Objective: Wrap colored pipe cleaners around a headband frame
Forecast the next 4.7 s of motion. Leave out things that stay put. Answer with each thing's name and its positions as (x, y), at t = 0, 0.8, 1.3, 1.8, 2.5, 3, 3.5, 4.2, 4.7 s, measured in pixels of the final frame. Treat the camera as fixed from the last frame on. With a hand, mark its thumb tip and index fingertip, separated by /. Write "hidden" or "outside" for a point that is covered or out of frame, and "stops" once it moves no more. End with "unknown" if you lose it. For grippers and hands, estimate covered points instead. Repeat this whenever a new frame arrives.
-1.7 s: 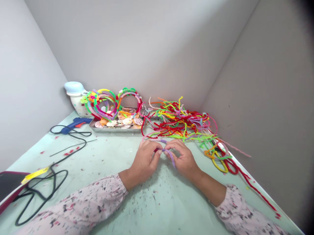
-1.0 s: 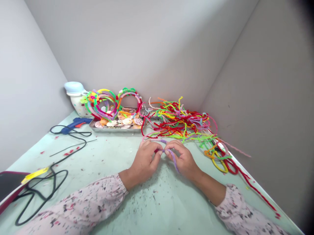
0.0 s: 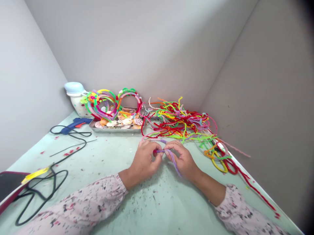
purple pipe cleaner: (172, 156) (173, 159) (174, 160) (177, 161) (183, 161) (184, 160) (186, 159) stops
left hand: (161, 154)/(162, 153) (160, 154)/(159, 155) (161, 155)/(158, 156) (160, 156)/(158, 157) (160, 157)/(159, 158) (161, 159)/(161, 158) stops
right hand: (167, 151)/(164, 151) (165, 153)/(163, 152) (165, 154)/(163, 154) (165, 154)/(163, 155) (165, 155)/(163, 158) (165, 155)/(164, 159) stops

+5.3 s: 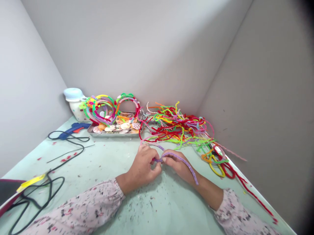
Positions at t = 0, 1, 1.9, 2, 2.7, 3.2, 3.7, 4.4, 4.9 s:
purple pipe cleaner: (184, 161) (173, 143) (168, 141) (167, 141) (167, 142) (169, 142) (169, 144) (169, 144) (166, 151)
right hand: (164, 159)/(163, 162) (164, 156)/(162, 155) (163, 156)/(161, 154) (163, 156)/(161, 154) (163, 156)/(161, 155) (163, 157)/(161, 156) (163, 157)/(162, 156) (163, 157)/(162, 157) (163, 158)/(163, 159)

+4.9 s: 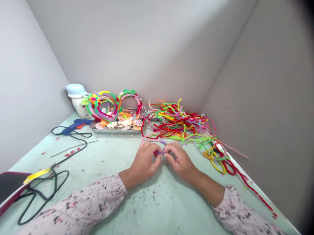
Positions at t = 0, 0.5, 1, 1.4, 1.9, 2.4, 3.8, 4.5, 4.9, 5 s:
purple pipe cleaner: (168, 148) (168, 150) (167, 152) (169, 152) (169, 152) (167, 151) (164, 153) (164, 154) (164, 151) (164, 151)
right hand: (165, 154)/(165, 155) (165, 154)/(164, 154) (165, 154)/(165, 155) (166, 153)/(164, 155) (166, 152)/(165, 157) (167, 152)/(164, 155) (167, 151)/(165, 157) (167, 151)/(168, 159) (167, 151)/(164, 152) (168, 150)/(164, 149)

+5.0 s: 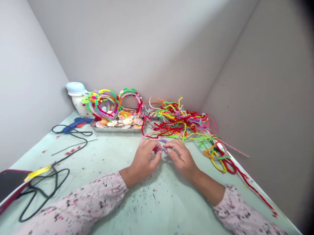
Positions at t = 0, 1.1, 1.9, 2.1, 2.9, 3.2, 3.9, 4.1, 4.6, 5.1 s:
purple pipe cleaner: (165, 149) (166, 139) (171, 141) (173, 141) (181, 155) (181, 155) (181, 155) (181, 154) stops
left hand: (160, 151)/(162, 151) (156, 145)/(159, 144) (154, 144)/(157, 143) (155, 144)/(158, 143) (158, 149)/(163, 151) (159, 151)/(163, 151) stops
right hand: (169, 149)/(164, 148) (166, 153)/(161, 145) (162, 161)/(157, 157) (163, 156)/(159, 147) (167, 152)/(165, 147) (166, 151)/(164, 149) (165, 152)/(164, 150) (165, 152)/(164, 150) (166, 152)/(165, 151) (165, 153)/(165, 152)

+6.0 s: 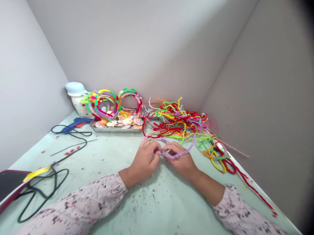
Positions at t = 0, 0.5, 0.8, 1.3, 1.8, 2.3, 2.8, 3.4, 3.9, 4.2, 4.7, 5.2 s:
purple pipe cleaner: (182, 154) (177, 148) (177, 146) (174, 145) (170, 144) (168, 144) (167, 144) (167, 144) (166, 143) stops
right hand: (163, 153)/(162, 152) (164, 153)/(163, 153) (163, 154)/(164, 155) (163, 154)/(164, 154) (165, 152)/(164, 154) (165, 151)/(165, 157) (165, 152)/(165, 158) (166, 150)/(166, 153) stops

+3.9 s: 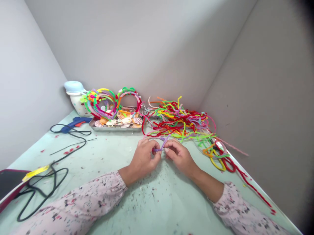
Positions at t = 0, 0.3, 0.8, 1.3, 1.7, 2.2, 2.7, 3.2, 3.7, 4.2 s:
right hand: (167, 149)/(164, 149) (166, 150)/(164, 151) (165, 151)/(164, 152) (164, 151)/(163, 151) (164, 151)/(163, 151) (166, 149)/(164, 146) (169, 145)/(168, 142) (167, 149)/(164, 145) stops

